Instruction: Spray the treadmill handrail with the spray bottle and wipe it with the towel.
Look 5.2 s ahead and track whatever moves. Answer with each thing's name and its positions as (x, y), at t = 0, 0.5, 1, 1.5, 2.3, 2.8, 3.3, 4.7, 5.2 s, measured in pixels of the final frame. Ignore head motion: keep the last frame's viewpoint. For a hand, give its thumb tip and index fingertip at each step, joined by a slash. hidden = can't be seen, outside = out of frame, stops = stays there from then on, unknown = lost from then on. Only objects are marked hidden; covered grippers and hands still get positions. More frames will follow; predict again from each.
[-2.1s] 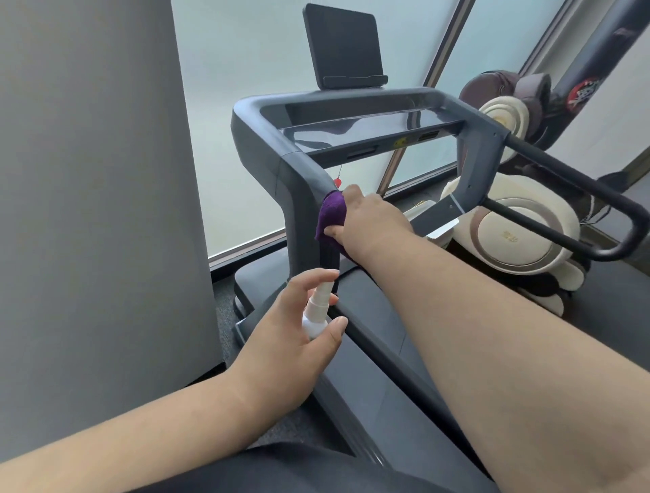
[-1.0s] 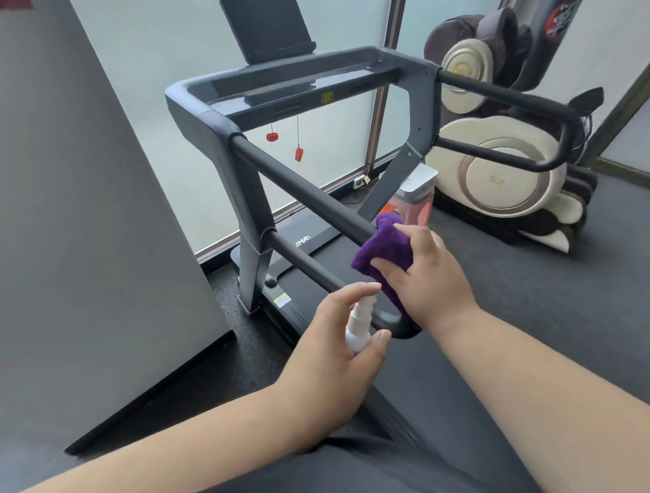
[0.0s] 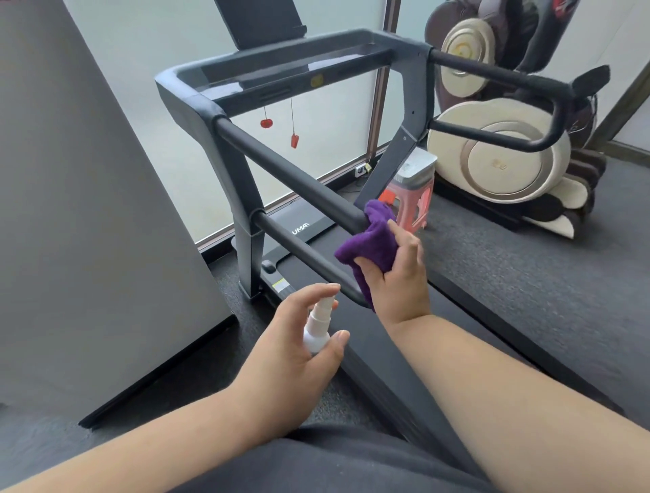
small white spray bottle: (317, 332) (321, 337) (310, 309) (250, 222) (150, 180) (131, 127) (224, 134) (313, 197) (266, 229)
purple towel: (371, 247) (383, 305) (365, 240) (298, 178) (233, 125) (183, 162) (188, 220) (285, 260) (344, 182)
left hand: (341, 338)/(336, 293) (348, 344)/(343, 299) (334, 317)/(332, 274) (270, 229)/(266, 193) (166, 186)/(166, 158) (149, 129)/(139, 98) (234, 141)/(233, 121) (324, 206)/(328, 181) (288, 234)/(285, 205)
right hand: (361, 257)/(391, 227) (373, 310)/(397, 284) (354, 251)/(384, 217) (286, 195)/(301, 158) (222, 135)/(221, 111) (188, 176)/(183, 149) (178, 223)/(195, 197) (269, 259)/(296, 232) (339, 181)/(371, 153)

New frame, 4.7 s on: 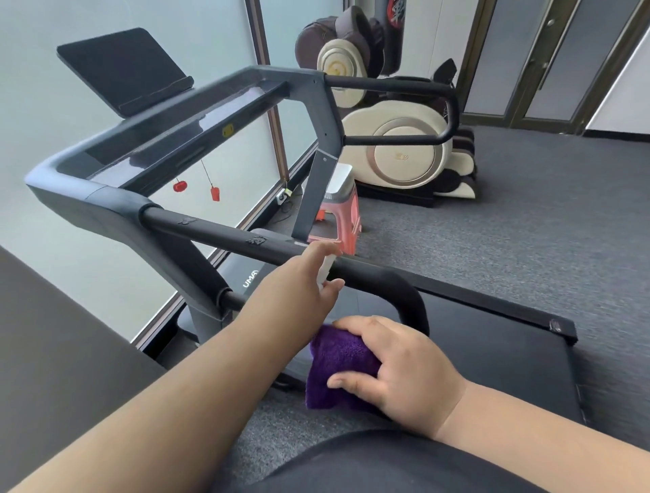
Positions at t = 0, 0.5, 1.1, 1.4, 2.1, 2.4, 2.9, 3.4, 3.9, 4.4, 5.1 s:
small white spray bottle: (324, 271) (292, 335) (266, 352) (290, 342) (346, 361) (365, 370) (399, 378) (384, 373) (379, 381) (355, 370) (157, 324)
purple towel: (340, 366) (382, 256) (362, 285) (317, 274) (425, 342) (407, 309) (422, 342) (437, 289) (424, 340) (382, 288) (213, 244)
left hand: (339, 277)/(335, 250) (318, 328)/(304, 297) (295, 346)/(277, 311) (318, 340)/(303, 304) (377, 364)/(367, 322) (395, 374)/(386, 330) (428, 385)/(416, 341) (410, 372)/(406, 332) (409, 384)/(393, 340) (385, 372)/(371, 329) (187, 323)/(177, 285)
right hand: (328, 377)/(328, 322) (383, 260)/(394, 213) (359, 293)/(359, 251) (309, 282)/(325, 245) (418, 344)/(427, 305) (396, 314)/(410, 270) (409, 349)/(424, 306) (441, 276)/(447, 246) (414, 350)/(426, 303) (377, 294)/(387, 254) (202, 243)/(224, 213)

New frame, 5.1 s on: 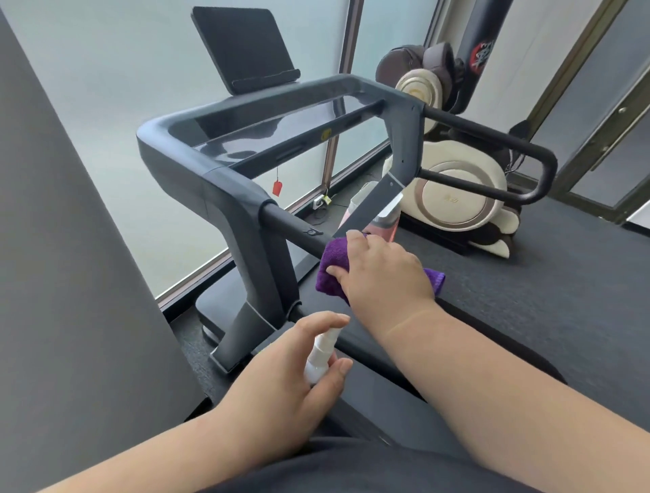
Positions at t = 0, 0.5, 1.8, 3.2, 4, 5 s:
small white spray bottle: (317, 363) (252, 365) (220, 341) (223, 329) (241, 350) (453, 458)
purple towel: (337, 265) (267, 223) (265, 220) (270, 222) (277, 231) (530, 366)
left hand: (347, 369)/(351, 324) (282, 363)/(282, 321) (250, 340)/(252, 297) (252, 335)/(256, 291) (267, 364)/(274, 319) (473, 473)/(493, 427)
right hand: (330, 262)/(355, 234) (261, 219)/(289, 204) (247, 226)/(286, 208) (255, 212)/(293, 208) (268, 220)/(298, 208) (527, 361)/(540, 329)

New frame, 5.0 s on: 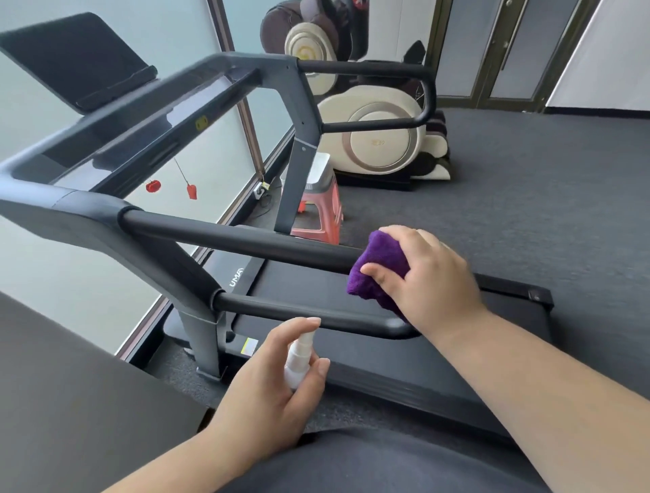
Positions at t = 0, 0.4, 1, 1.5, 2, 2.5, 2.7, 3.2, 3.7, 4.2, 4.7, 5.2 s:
small white spray bottle: (297, 366) (371, 389) (414, 428) (424, 439) (447, 428) (390, 417) (336, 393) (240, 350) (285, 308) (250, 326) (198, 320) (171, 335)
purple towel: (378, 267) (423, 311) (421, 273) (425, 325) (446, 321) (426, 383) (380, 381) (275, 360) (342, 301) (287, 310) (308, 316) (234, 305)
left hand: (323, 371)/(322, 328) (392, 389)/(393, 349) (435, 423)/(430, 378) (445, 429)/(437, 387) (466, 421)/(465, 381) (411, 414)/(408, 373) (368, 395)/(355, 353) (268, 364)/(263, 324) (304, 316)/(299, 284) (270, 333)/(264, 299) (221, 323)/(212, 294) (195, 338)/(186, 307)
right hand: (367, 264)/(384, 233) (413, 307)/(425, 271) (420, 258)/(419, 223) (417, 327)/(423, 283) (440, 311)/(445, 276) (417, 387)/(414, 352) (374, 398)/(367, 350) (262, 381)/(271, 334) (336, 321)/(343, 284) (276, 332)/(287, 296) (294, 332)/(316, 302) (224, 320)/(242, 294)

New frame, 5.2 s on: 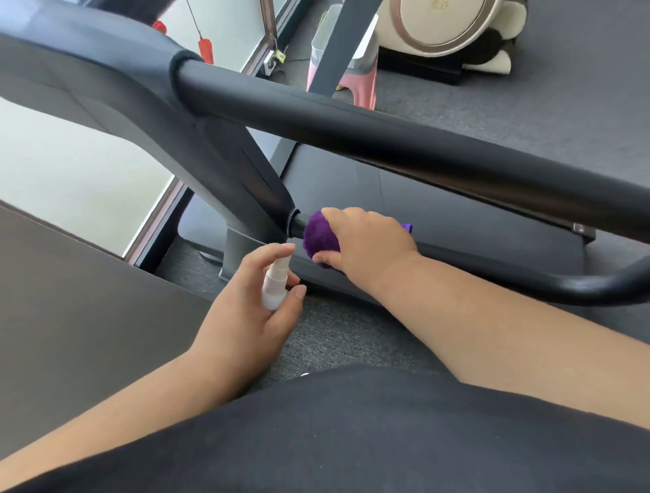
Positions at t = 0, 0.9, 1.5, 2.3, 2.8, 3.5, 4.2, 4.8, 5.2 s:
small white spray bottle: (273, 289) (216, 294) (219, 279) (260, 266) (259, 271) (364, 279) (407, 302) (388, 316) (342, 313)
purple towel: (321, 235) (321, 235) (324, 237) (336, 247) (357, 234) (477, 280) (643, 288) (569, 273) (496, 278)
left hand: (301, 289)/(297, 251) (246, 293)/(231, 250) (249, 279)/(239, 236) (289, 270)/(286, 226) (286, 277)/(289, 236) (385, 291)/(403, 250) (434, 318)/(447, 267) (410, 326)/(435, 286) (366, 320)/(380, 280)
right hand: (312, 255)/(329, 219) (330, 279)/(319, 231) (335, 275)/(317, 227) (331, 259)/(340, 227) (288, 248)/(295, 199) (476, 296)/(480, 258) (561, 293)/(542, 266) (551, 301)/(541, 244) (486, 300)/(498, 251)

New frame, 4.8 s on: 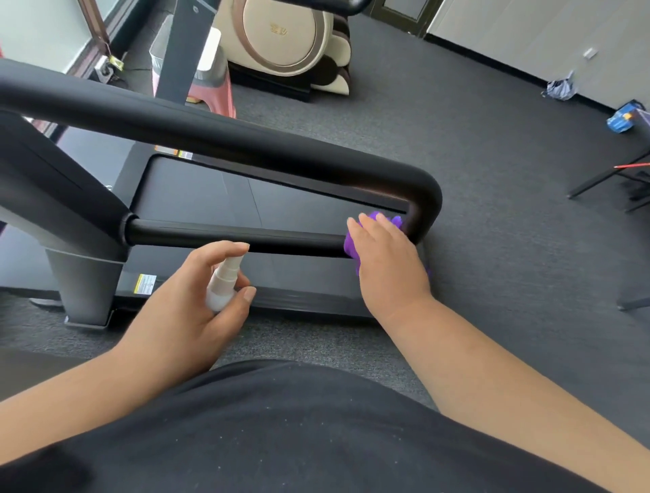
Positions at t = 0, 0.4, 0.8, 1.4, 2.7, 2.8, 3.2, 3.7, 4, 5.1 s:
small white spray bottle: (220, 288) (173, 295) (107, 306) (135, 286) (155, 238) (162, 235) (217, 242) (319, 244) (333, 248) (220, 301)
purple towel: (374, 232) (330, 247) (228, 235) (277, 242) (206, 307) (218, 311) (271, 309) (347, 314) (372, 316) (275, 241)
left hand: (249, 295)/(251, 250) (206, 299)/(203, 254) (146, 311)/(136, 264) (168, 290)/(160, 243) (165, 245)/(161, 215) (172, 240)/(168, 214) (229, 249)/(224, 219) (330, 249)/(327, 224) (346, 251)/(338, 227) (246, 300)/(239, 267)
right hand: (368, 256)/(353, 213) (327, 267)/(327, 225) (221, 260)/(201, 217) (269, 228)/(279, 194) (200, 321)/(189, 282) (211, 328)/(199, 289) (267, 325)/(252, 289) (346, 329)/(323, 290) (373, 331)/(347, 294) (265, 264)/(271, 220)

